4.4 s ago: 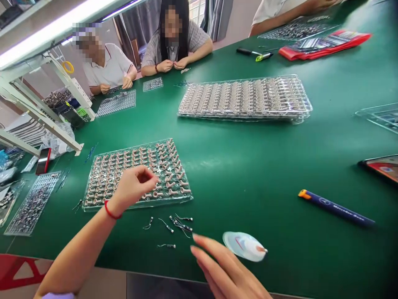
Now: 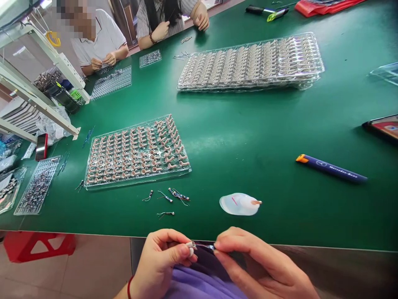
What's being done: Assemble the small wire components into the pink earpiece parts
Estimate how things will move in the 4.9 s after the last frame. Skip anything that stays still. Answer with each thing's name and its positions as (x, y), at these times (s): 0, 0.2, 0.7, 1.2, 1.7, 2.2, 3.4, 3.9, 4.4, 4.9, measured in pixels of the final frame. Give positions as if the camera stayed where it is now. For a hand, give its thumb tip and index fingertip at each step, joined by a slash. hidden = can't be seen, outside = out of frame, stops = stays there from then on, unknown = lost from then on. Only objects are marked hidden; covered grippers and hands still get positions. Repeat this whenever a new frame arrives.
translucent glue bottle: (239, 204) (239, 204) (239, 204) (239, 204) (239, 204) (239, 204) (239, 204) (239, 227) (238, 250) (235, 254)
pink earpiece shell: (192, 248) (192, 248) (195, 252) (200, 253) (203, 253) (205, 256) (206, 257) (186, 227) (184, 223) (183, 223)
small wire component: (206, 247) (206, 247) (208, 249) (206, 252) (211, 253) (210, 254) hidden hidden hidden hidden
left hand: (193, 249)/(189, 244) (193, 249)/(189, 245) (196, 256)/(191, 251) (202, 257)/(198, 254) (206, 259)/(202, 256) (209, 262)/(202, 258) (208, 262)/(206, 259) (179, 230)/(187, 229) (178, 225)/(185, 226) (179, 226)/(185, 227)
right hand: (219, 253)/(218, 256) (220, 255)/(220, 258) (219, 253)/(216, 259) (214, 256)/(207, 259) (215, 255)/(210, 255) (212, 256)/(204, 253) (211, 257)/(204, 257) unknown

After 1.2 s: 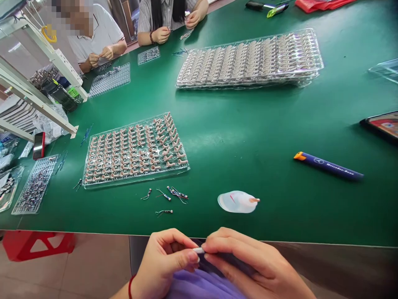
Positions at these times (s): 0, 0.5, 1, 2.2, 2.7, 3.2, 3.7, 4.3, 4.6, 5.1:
translucent glue bottle: (238, 202) (238, 202) (238, 202) (238, 202) (236, 225) (235, 247) (232, 251) (240, 249) (234, 203) (229, 202)
pink earpiece shell: (198, 251) (201, 251) (203, 254) (204, 255) (184, 225) (182, 221) (181, 221) (181, 221) (183, 244) (190, 249)
left hand: (199, 255)/(196, 251) (204, 257)/(199, 254) (206, 260)/(200, 256) (206, 259)/(204, 257) (177, 228)/(185, 227) (177, 224)/(183, 225) (177, 224)/(183, 225) (177, 224)/(183, 224) (180, 246)/(186, 239) (193, 247)/(195, 253)

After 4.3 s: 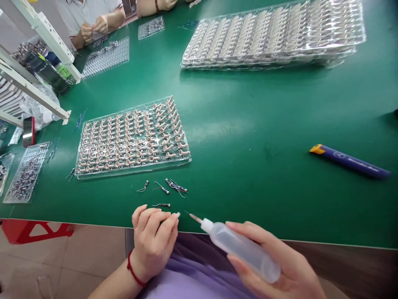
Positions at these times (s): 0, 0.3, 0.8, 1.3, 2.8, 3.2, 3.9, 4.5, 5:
translucent glue bottle: (241, 249) (238, 199) (233, 199) (233, 199) (233, 199) (233, 199) (233, 199) (256, 170) (250, 173)
clear tray of pink earpieces: (133, 140) (133, 140) (133, 140) (133, 140) (130, 142) (129, 141) (162, 137) (159, 139) (159, 139)
pink earpiece shell: (177, 215) (178, 240) (185, 243) (185, 242) hidden hidden hidden hidden hidden
left hand: (172, 218)/(179, 219) (175, 241)/(182, 235) (189, 242)/(190, 246) (189, 240)/(191, 247) (76, 165)/(71, 161) (78, 156)/(76, 155) (113, 147)/(112, 144) (172, 95)/(169, 98) (175, 97)/(171, 98)
right hand: (231, 250)/(228, 226) (229, 210)/(233, 189) (204, 244)/(195, 246) (198, 242)/(189, 244) (240, 153)/(236, 146) (189, 145)/(183, 134) (262, 152)/(255, 139) (242, 177)/(246, 158) (279, 177)/(304, 159)

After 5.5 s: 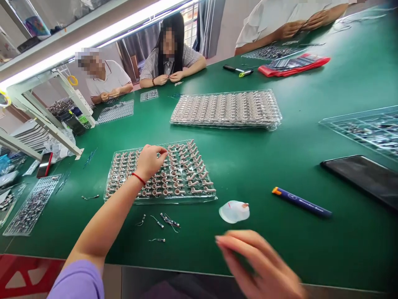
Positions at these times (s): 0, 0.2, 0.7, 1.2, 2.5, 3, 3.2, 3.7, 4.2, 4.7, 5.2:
pink earpiece shell: hidden hidden hidden hidden hidden (151, 228) hidden hidden hidden hidden (176, 257)
small wire component: hidden (174, 225) (179, 231) (180, 228) hidden hidden hidden (184, 245) (193, 258) (192, 261) (191, 261)
left hand: (165, 155)/(167, 156) (158, 174)/(159, 176) (90, 201)/(92, 200) (90, 201)/(91, 203) (163, 163)/(162, 165) (148, 233)/(148, 225) unknown
right hand: (223, 244)/(218, 242) (185, 228)/(176, 228) (188, 234)/(185, 234) (190, 232)/(186, 230) unknown

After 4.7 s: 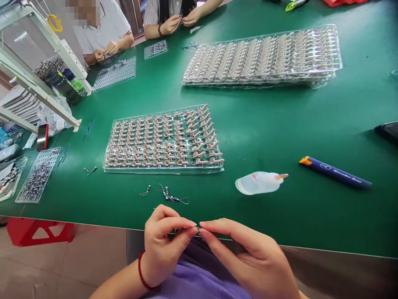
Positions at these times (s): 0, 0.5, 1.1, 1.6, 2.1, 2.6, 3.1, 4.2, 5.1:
pink earpiece shell: hidden (181, 223) (187, 226) (187, 229) (187, 228) (189, 229) (195, 234) (200, 238) (190, 227)
left hand: (195, 230)/(196, 225) (182, 224)/(177, 219) (190, 228)/(189, 221) (187, 230)/(189, 228) (187, 228)/(188, 227) (189, 230)/(190, 230) (195, 232)/(195, 237) (202, 239)/(201, 243) (188, 230)/(192, 228)
right hand: (204, 230)/(200, 233) (213, 233)/(207, 232) (210, 232)/(205, 229) (214, 229)/(210, 229) (215, 229)/(211, 230) (218, 232)/(208, 233) (211, 231)/(199, 234) (210, 236)/(204, 242) (247, 216)/(270, 213)

